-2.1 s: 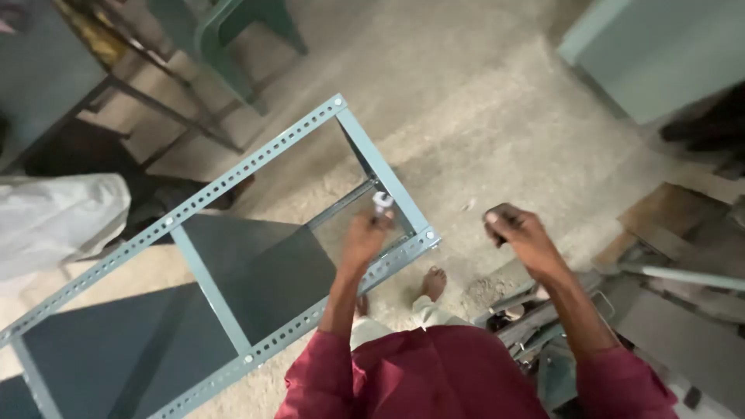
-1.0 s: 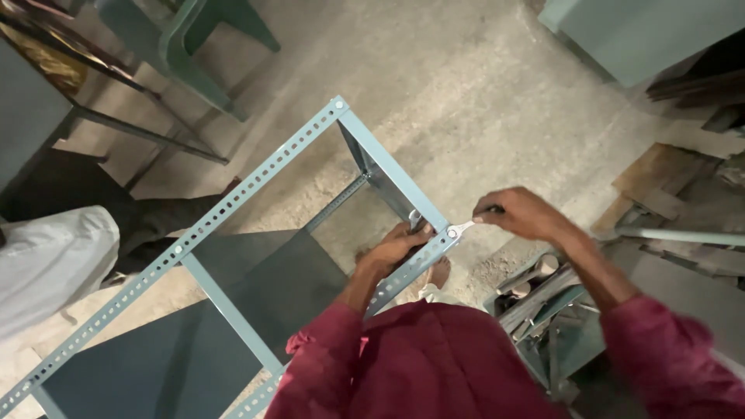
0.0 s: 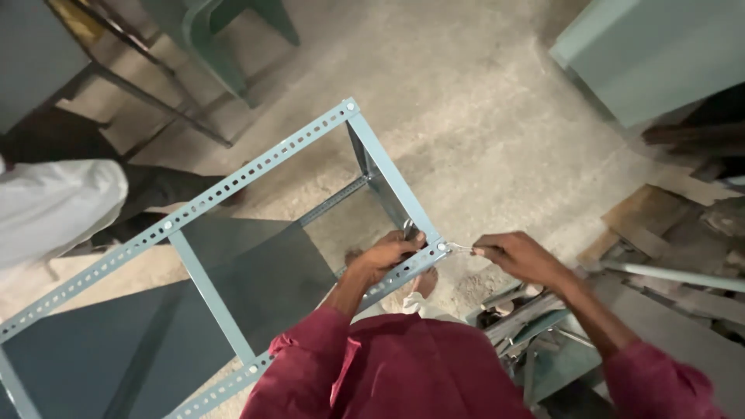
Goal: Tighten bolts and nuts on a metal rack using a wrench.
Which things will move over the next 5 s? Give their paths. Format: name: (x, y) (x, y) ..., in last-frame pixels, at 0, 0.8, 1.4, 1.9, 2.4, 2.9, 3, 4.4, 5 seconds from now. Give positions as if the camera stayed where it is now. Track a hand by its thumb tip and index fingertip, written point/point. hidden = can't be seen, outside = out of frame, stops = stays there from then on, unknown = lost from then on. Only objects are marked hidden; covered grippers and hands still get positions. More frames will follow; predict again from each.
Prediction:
silver open-end wrench: (468, 249) (425, 272) (427, 212) (423, 275) (447, 217) (425, 257) (445, 255) (461, 217) (437, 253)
steel spanner: (409, 230) (392, 217) (379, 209) (391, 203) (392, 206) (400, 207) (395, 204) (409, 203) (417, 204)
left hand: (423, 236)/(425, 242) (402, 212)/(407, 221) (390, 205)/(396, 218) (398, 200)/(402, 210) (401, 199)/(406, 208) (407, 200)/(407, 207) (406, 200)/(407, 209) (419, 202)/(410, 199) (430, 202)/(420, 204)
right hand: (480, 249)/(472, 247) (427, 259)/(415, 269) (429, 213)/(439, 214) (427, 266)/(418, 280) (446, 215)/(449, 210) (432, 249)/(419, 265) (443, 252)/(435, 262) (462, 222)/(471, 232) (451, 251)/(441, 263)

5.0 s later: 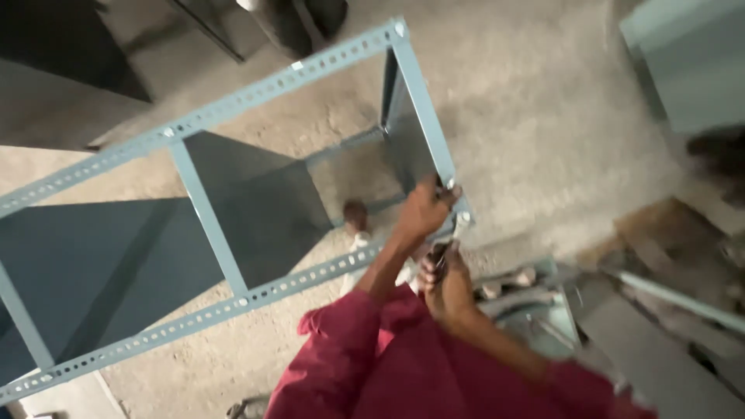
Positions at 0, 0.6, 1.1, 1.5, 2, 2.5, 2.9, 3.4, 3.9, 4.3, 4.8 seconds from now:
silver open-end wrench: (449, 244) (488, 207) (487, 217) (456, 246) (485, 202) (453, 241) (490, 224) (488, 206) (470, 242) (503, 235) (470, 184)
right hand: (465, 246)/(450, 255) (491, 204)/(498, 205) (494, 213)/(508, 225) (459, 250)/(442, 263) (488, 201)/(493, 199) (461, 241)/(443, 257) (496, 229)/(493, 235) (488, 208)/(505, 211) (468, 244)/(465, 252) (498, 234)/(493, 245) (471, 197)/(485, 199)

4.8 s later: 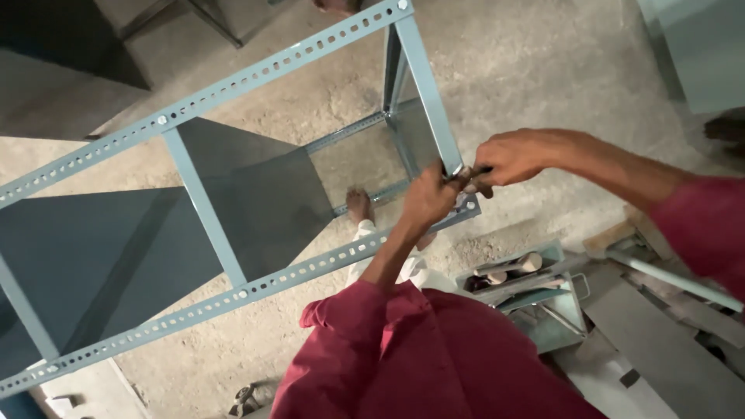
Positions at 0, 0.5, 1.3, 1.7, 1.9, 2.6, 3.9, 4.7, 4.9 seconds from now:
silver open-end wrench: (475, 177) (490, 201) (464, 240) (469, 206) (470, 200) (473, 214) (502, 282) (497, 243) (534, 278)
steel spanner: (451, 175) (452, 176) (443, 185) (418, 164) (421, 170) (435, 174) (445, 191) (425, 206) (433, 208)
left hand: (467, 171)/(452, 174) (470, 168)/(451, 169) (463, 187)/(444, 188) (443, 172)/(433, 169) (445, 172)/(432, 169) (454, 173)/(440, 175) (458, 221)/(452, 216) (446, 228)/(444, 219) (450, 231)/(446, 222)
right hand: (476, 190)/(489, 192) (491, 200)/(508, 210) (475, 238)/(463, 252) (469, 198)/(474, 220) (461, 198)/(481, 218) (471, 217)/(488, 222) (493, 282)/(499, 277) (547, 236)/(530, 240) (544, 276)/(528, 275)

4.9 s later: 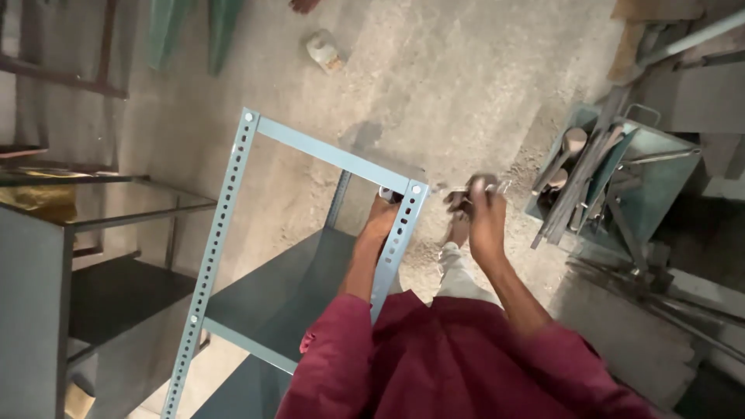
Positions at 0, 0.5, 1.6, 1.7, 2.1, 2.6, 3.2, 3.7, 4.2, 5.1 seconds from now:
silver open-end wrench: (477, 189) (425, 230) (430, 218) (429, 220) (426, 218) (458, 175) (435, 211) (447, 171) (428, 227) (471, 160)
left hand: (414, 199)/(410, 193) (415, 198)/(413, 191) (417, 195)/(417, 192) (417, 194)/(416, 195) (417, 200)/(417, 198) (413, 195)/(412, 186) (416, 199)/(416, 198) (410, 200)/(411, 195) (420, 205)/(417, 201) (404, 214)/(400, 206)
right hand: (484, 180)/(471, 190) (430, 237)/(418, 230) (429, 244)/(421, 230) (436, 236)/(423, 224) (425, 235)/(423, 227) (468, 156)/(463, 164) (427, 217)/(427, 212) (446, 151)/(439, 169) (420, 232)/(422, 223) (472, 150)/(463, 157)

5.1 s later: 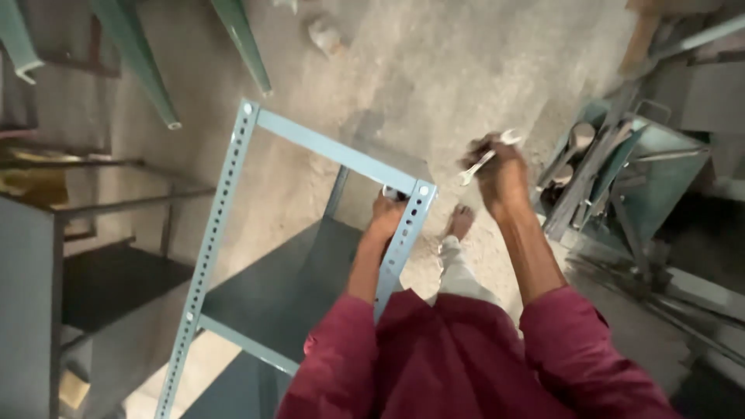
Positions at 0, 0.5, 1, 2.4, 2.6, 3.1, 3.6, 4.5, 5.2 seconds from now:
silver open-end wrench: (488, 156) (468, 180) (470, 162) (482, 186) (464, 186) (488, 164) (479, 161) (476, 174) (478, 178)
steel spanner: (391, 193) (406, 192) (420, 187) (410, 211) (410, 203) (419, 192) (423, 192) (417, 194) (413, 198)
left hand: (416, 211)/(413, 203) (433, 197)/(416, 189) (443, 196)/(404, 184) (440, 214)/(409, 191) (437, 207)/(410, 188) (447, 195)/(433, 185) (448, 195)/(432, 180) (445, 196)/(445, 188) (438, 206)/(437, 202)
right hand: (490, 146)/(480, 153) (503, 160)/(499, 169) (476, 165)/(476, 190) (542, 142)/(523, 157) (523, 143)/(505, 171) (561, 141)/(541, 159) (537, 151)/(521, 168) (500, 95)/(499, 85) (550, 145)/(526, 161)

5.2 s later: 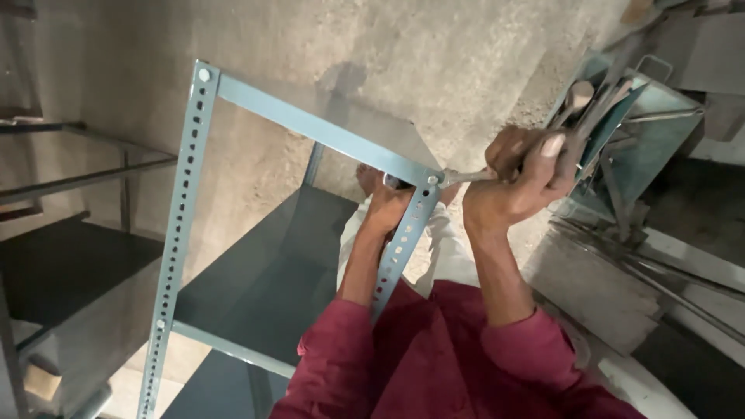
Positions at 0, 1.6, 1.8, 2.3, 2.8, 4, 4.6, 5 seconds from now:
silver open-end wrench: (477, 176) (462, 140) (438, 155) (468, 194) (459, 174) (453, 180) (483, 165) (467, 188)
steel spanner: (393, 182) (402, 186) (391, 198) (396, 183) (398, 182) (396, 183) (396, 177) (404, 180)
left hand: (423, 190)/(421, 184) (435, 196)/(430, 179) (426, 206)/(419, 183) (417, 202)/(423, 197) (431, 187)/(427, 175) (428, 185)/(428, 182) (424, 184)/(424, 179) (433, 201)/(432, 196)
right hand: (575, 136)/(539, 153) (456, 107)/(458, 111) (436, 127)/(438, 137) (519, 160)/(495, 174) (480, 55)/(475, 77) (481, 66)/(476, 87) (548, 88)/(529, 113) (549, 87)/(521, 122)

